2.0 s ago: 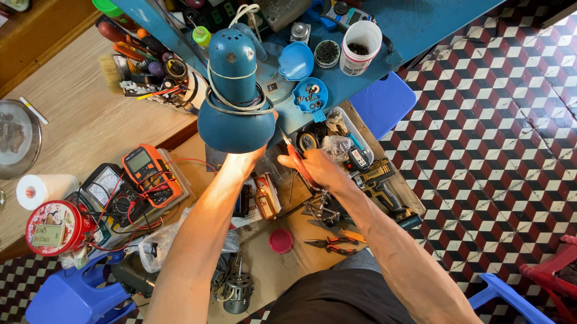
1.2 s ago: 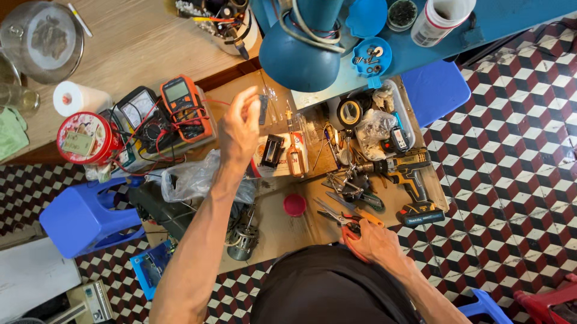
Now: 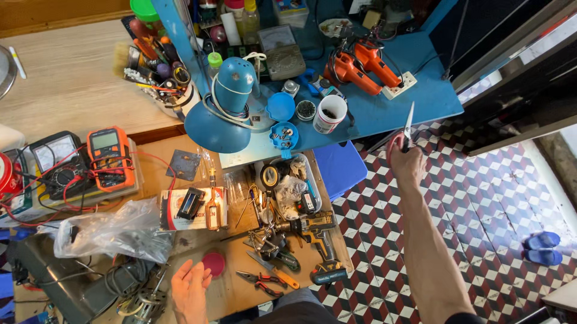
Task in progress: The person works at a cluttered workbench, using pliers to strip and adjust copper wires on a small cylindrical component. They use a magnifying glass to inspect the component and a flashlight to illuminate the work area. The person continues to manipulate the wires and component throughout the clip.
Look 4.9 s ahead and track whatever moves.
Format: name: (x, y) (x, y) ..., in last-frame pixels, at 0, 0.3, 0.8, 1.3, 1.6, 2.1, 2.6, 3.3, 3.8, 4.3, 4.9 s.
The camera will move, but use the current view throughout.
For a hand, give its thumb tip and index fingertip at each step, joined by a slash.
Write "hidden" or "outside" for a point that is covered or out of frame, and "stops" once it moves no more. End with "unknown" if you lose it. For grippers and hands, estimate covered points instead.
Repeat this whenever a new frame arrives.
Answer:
red-handled scissors: (404, 140) (404, 116) (389, 128) stops
orange-handled knife: (274, 271) (274, 271) (269, 267) (281, 277) (292, 275) (247, 195) (254, 193) (259, 211) (252, 210) (254, 208) (258, 225)
copper coil component with metal stem: (213, 208) (213, 208) (213, 208) (213, 208) (213, 208) (219, 210) (222, 206) (222, 218) (217, 220) (224, 221) (223, 217)
left hand: (200, 262)/(191, 259) (203, 258)/(199, 252) (199, 257)/(201, 249) (215, 238)/(215, 234) (227, 227)/(222, 226) (231, 224)/(227, 222) (237, 218)/(233, 213) (229, 221)/(234, 217) (220, 224)/(226, 218) stops
right hand: (392, 140)/(402, 152) (397, 118)/(401, 116) (278, 270)/(284, 268) (291, 287)/(296, 282) (294, 283)/(297, 280) (235, 206)/(237, 210) (242, 208)/(242, 210) (240, 225)/(240, 224) (234, 225)/(234, 228) (238, 220)/(238, 226) (261, 231)/(251, 233)

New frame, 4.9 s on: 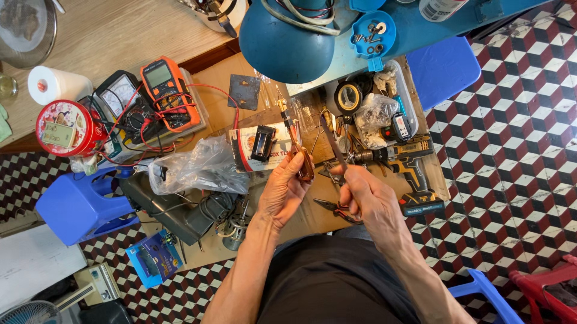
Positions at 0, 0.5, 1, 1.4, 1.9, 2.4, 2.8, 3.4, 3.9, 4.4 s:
orange-handled knife: (343, 166) (341, 190) (341, 191) (335, 194) (342, 197) (368, 191) (384, 184) (394, 185) (393, 178) (393, 175)
copper coil component with metal stem: (301, 158) (305, 159) (301, 161) (297, 163) (299, 166) (318, 158) (338, 147) stops
left hand: (297, 159)/(300, 151) (302, 158)/(308, 152) (299, 161)/(306, 154) (294, 163)/(303, 151) (298, 166)/(309, 161) (325, 162)/(335, 153) (350, 155)/(357, 146) (353, 155)/(363, 144) stops
right hand: (349, 174)/(334, 173) (344, 193)/(340, 185) (345, 194)/(340, 190) (338, 199)/(334, 200) (344, 198)/(343, 211) (358, 176)/(356, 196) (377, 169)/(377, 196) (386, 169)/(389, 198) (383, 169)/(391, 196) (380, 170)/(388, 195)

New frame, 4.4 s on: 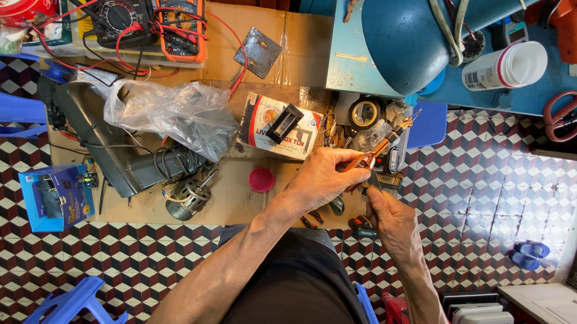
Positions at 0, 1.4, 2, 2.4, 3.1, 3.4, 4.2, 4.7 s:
orange-handled knife: (382, 202) (371, 197) (355, 198) (351, 198) (357, 205) (366, 205) (317, 187) (311, 193)
copper coil component with metal stem: (365, 160) (352, 156) (349, 145) (351, 143) (352, 147) (341, 143) (297, 144) (314, 139)
left hand: (369, 173)/(371, 164) (356, 166)/(358, 164) (353, 157)/(344, 158) (355, 156)/(349, 156) (355, 158)/(353, 147) (347, 156)/(350, 142) (302, 159)/(303, 136) (321, 153)/(318, 130)
right hand: (374, 193)/(369, 217) (364, 186)/(359, 211) (362, 172)/(350, 195) (364, 171)/(349, 193) (364, 172)/(353, 196) (363, 176)/(353, 201) (316, 172)/(314, 175) (375, 68)/(380, 65)

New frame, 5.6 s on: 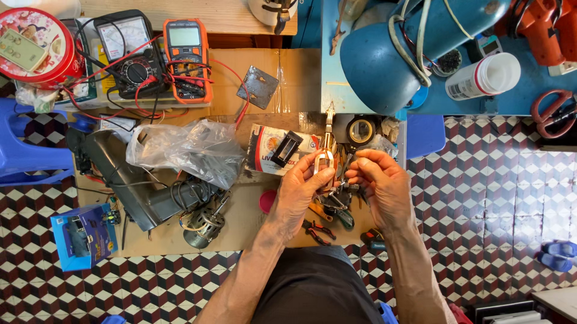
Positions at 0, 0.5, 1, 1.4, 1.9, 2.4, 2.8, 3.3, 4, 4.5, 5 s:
copper coil component with metal stem: (325, 159) (335, 162) (340, 154) (350, 157) (351, 157) (356, 153) (353, 148) (351, 148) (342, 149) (344, 151) (345, 154)
left hand: (329, 170)/(329, 153) (329, 152)/(334, 154) (329, 148)/(333, 146) (328, 145)/(334, 149) (324, 166)/(321, 161) (344, 161)/(349, 163) (341, 159)/(349, 161) (340, 160)/(346, 162) (334, 168)/(335, 161) (336, 172)/(336, 163) (336, 175)/(336, 166)
right hand: (364, 158)/(360, 152) (380, 182)/(377, 176) (357, 173)/(357, 168) (368, 164)/(365, 159) (358, 151)/(355, 152) (365, 140)/(361, 139) (404, 154)/(400, 150) (386, 166)/(383, 162) (346, 160)/(350, 157) (347, 164)/(351, 161) (348, 166)/(349, 163)

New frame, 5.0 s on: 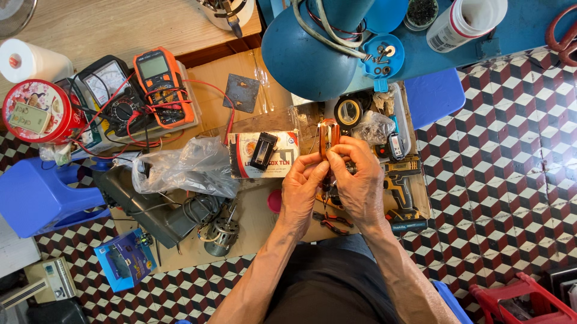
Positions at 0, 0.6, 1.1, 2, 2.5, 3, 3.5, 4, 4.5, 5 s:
copper coil component with metal stem: (328, 142) (330, 142) (333, 144) (336, 146) (325, 147) (314, 148) (323, 143) (324, 142) (331, 141) (331, 144)
right hand: (331, 154)/(333, 151) (335, 157)/(337, 152) (336, 156)/(337, 155) (338, 160)/(338, 154) (329, 163)/(335, 157) (321, 163)/(329, 157) (326, 160)/(333, 154) (325, 163)/(331, 153) (333, 160)/(332, 153) (332, 162)/(330, 155)

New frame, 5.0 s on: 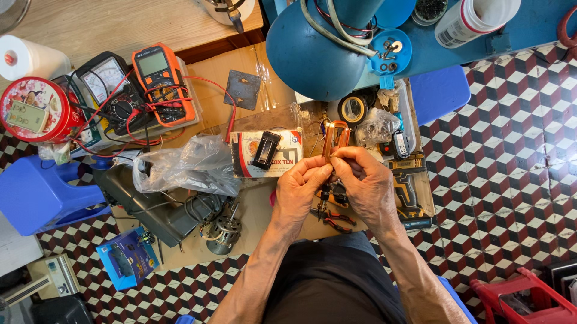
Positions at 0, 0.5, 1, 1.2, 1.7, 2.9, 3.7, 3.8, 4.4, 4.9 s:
copper coil component with metal stem: (335, 143) (342, 144) (343, 143) (343, 144) (342, 144) (335, 140) (334, 143) (334, 143) (339, 137) (316, 136)
left hand: (326, 170)/(329, 160) (331, 170)/(335, 161) (333, 169)/(335, 160) (334, 170)/(335, 160) (332, 171)/(335, 161) (328, 164)/(331, 156) (340, 165)/(334, 151) (343, 166)/(336, 151) (332, 161)/(335, 150) (308, 155)/(320, 147)
right hand: (336, 162)/(334, 154) (342, 163)/(340, 158) (344, 160)/(343, 157) (343, 159)/(343, 156) (342, 159)/(341, 157) (339, 159)/(338, 152) (345, 150)/(340, 150) (347, 150)/(342, 148) (344, 152)/(341, 148) (337, 152)/(340, 138)

